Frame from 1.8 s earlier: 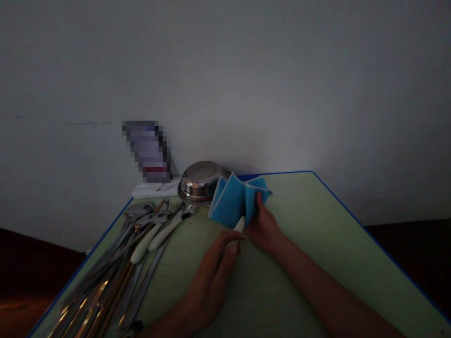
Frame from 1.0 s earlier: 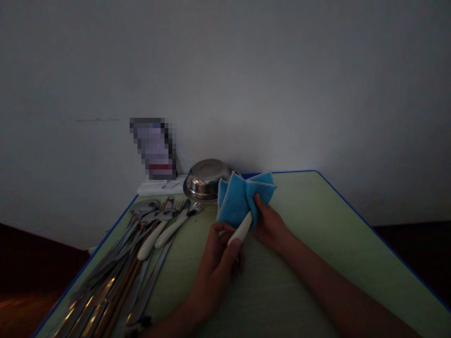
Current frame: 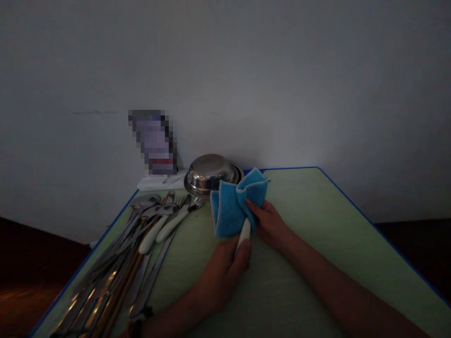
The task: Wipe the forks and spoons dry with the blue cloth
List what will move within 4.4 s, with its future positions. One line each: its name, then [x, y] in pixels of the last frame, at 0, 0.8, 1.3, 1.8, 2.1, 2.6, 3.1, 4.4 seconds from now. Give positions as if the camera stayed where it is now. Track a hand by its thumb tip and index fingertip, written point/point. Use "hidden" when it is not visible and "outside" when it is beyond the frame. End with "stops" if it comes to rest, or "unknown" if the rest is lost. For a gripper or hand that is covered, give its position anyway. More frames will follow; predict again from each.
blue cloth: [237, 203] [238, 204] [238, 202] [257, 192] [239, 206] [235, 204] [237, 202] [258, 201]
white-handled fork: [247, 224] [248, 226] [245, 221] [243, 215] [246, 218] stops
left hand: [251, 241]/[249, 261] [254, 243]/[251, 262] [245, 233]/[248, 251] [242, 230]/[249, 243] [247, 234]/[253, 247] stops
right hand: [247, 200]/[243, 206] [249, 199]/[244, 208] [248, 199]/[244, 201] [272, 187]/[257, 183] [258, 197]/[251, 201] [257, 200]/[257, 207] [259, 188]/[246, 195] [268, 188]/[258, 191]

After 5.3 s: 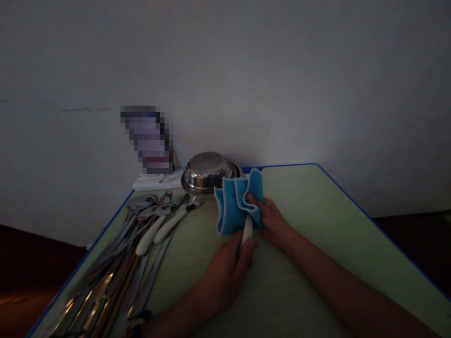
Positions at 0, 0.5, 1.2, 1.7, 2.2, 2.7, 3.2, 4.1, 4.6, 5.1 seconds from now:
blue cloth: [238, 201] [249, 194] [242, 197] [244, 195] [248, 192] [245, 196] [239, 201] [240, 198] stops
white-handled fork: [249, 222] [254, 216] [251, 217] [253, 214] [254, 212] [254, 221] stops
left hand: [254, 239]/[256, 251] [251, 238]/[257, 252] [255, 244]/[257, 250] [255, 246]/[256, 256] [247, 238]/[245, 229] [250, 255]/[252, 257] [256, 256]/[257, 253] [252, 258]/[258, 250] [257, 259]/[261, 258] [254, 260]/[261, 254]
right hand: [248, 195]/[243, 201] [260, 184]/[250, 188] [253, 188]/[245, 192] [254, 187]/[243, 189] [257, 185]/[244, 187] [259, 185]/[240, 189] [248, 193]/[238, 193] [249, 192]/[240, 191] [258, 184]/[243, 189] [265, 185]/[245, 186]

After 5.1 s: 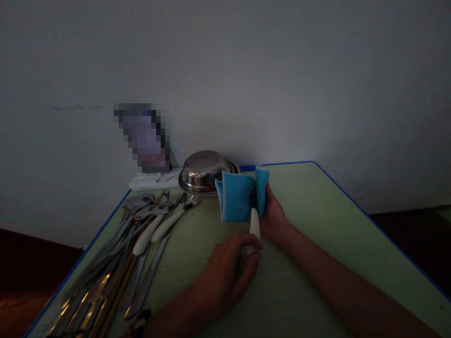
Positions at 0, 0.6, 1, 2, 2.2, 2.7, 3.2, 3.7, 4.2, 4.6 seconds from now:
blue cloth: [241, 195] [238, 199] [236, 197] [247, 194] [243, 197] [242, 190] [234, 192] [254, 201] [239, 214] [260, 218]
white-handled fork: [254, 216] [247, 217] [249, 219] [251, 210] [249, 215] [242, 206] [242, 219] [246, 214] [251, 207] [251, 204]
left hand: [253, 257]/[259, 252] [255, 256]/[259, 258] [253, 258]/[258, 260] [250, 237]/[249, 247] [253, 240]/[250, 256] [240, 228]/[243, 240] [241, 230]/[239, 259] [231, 154]/[227, 182] [226, 178]/[212, 195] [217, 155]/[206, 179]
right hand: [263, 183]/[243, 184] [257, 187]/[248, 191] [244, 195]/[237, 194] [253, 186]/[246, 190] [252, 186]/[245, 193] [258, 183]/[248, 183] [241, 192]/[237, 201] [259, 187]/[244, 191] [246, 207]/[238, 212] [265, 201]/[247, 195]

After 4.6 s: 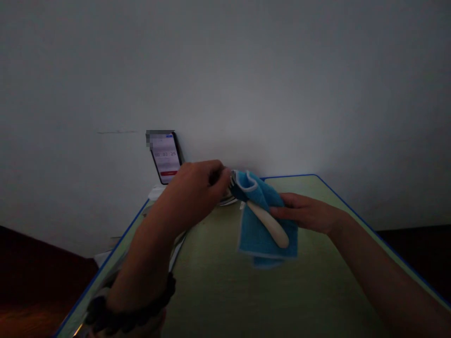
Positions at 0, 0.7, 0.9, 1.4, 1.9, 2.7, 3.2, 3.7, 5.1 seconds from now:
blue cloth: [266, 223] [278, 180] [252, 223] [260, 226] [274, 211] [264, 232] [265, 233] [262, 237] [265, 255]
white-handled fork: [259, 210] [249, 205] [247, 205] [242, 207] [239, 208] [222, 222] [222, 223] [219, 222] [223, 222]
left hand: [232, 172]/[223, 190] [228, 165]/[215, 185] [236, 168]/[225, 183] [247, 179]/[235, 196] [229, 180]/[217, 200] [220, 197]/[213, 208] [219, 197]/[209, 214] [216, 196]/[201, 213] [219, 196]/[206, 213]
right hand: [270, 209]/[255, 204] [292, 191]/[280, 187] [271, 221]/[250, 200] [254, 204]/[249, 210] [271, 186]/[257, 192] [256, 245]/[261, 246] [258, 253]/[261, 250] [269, 246]/[268, 244] [260, 213]/[260, 210]

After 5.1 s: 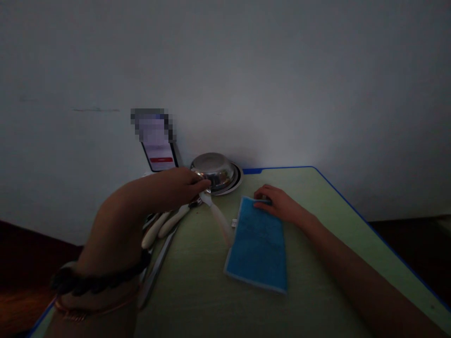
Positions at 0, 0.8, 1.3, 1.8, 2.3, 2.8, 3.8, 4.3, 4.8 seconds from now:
blue cloth: [259, 244] [253, 212] [250, 216] [255, 198] [271, 239] [288, 243] [263, 223] [256, 224] [276, 165]
white-handled fork: [216, 211] [249, 205] [245, 187] [241, 171] [247, 184] [253, 199] [250, 185] [271, 173] [288, 164]
left hand: [212, 183]/[198, 202] [248, 173]/[231, 194] [247, 156]/[240, 175] [242, 154]/[235, 173] [245, 185]/[235, 205] [242, 178]/[232, 201] [244, 169]/[240, 176] [252, 178]/[247, 185] [276, 204]/[261, 207]
right hand: [255, 203]/[255, 200] [274, 171]/[260, 213] [249, 196]/[254, 205] [260, 175]/[241, 176] [249, 208]/[254, 216] [269, 215]/[269, 221] [252, 191]/[256, 205] [248, 188]/[249, 201] [299, 153]/[287, 156]

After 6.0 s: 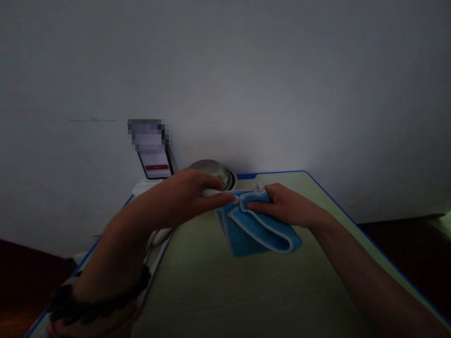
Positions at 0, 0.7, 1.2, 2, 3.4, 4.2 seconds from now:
blue cloth: [257, 224] [264, 227] [275, 220] [252, 242] [254, 250] [239, 243]
white-handled fork: [231, 194] [230, 202] [204, 185] [266, 172] [315, 183] [323, 187]
left hand: [239, 199]/[225, 207] [242, 208]/[228, 216] [212, 186]/[200, 192] [262, 184]/[259, 205] [268, 215]/[268, 215] [221, 225]/[208, 234]
right hand: [249, 206]/[249, 212] [252, 213]/[250, 218] [260, 203]/[264, 207] [262, 181]/[251, 177] [313, 184]/[314, 185] [243, 249]/[246, 235]

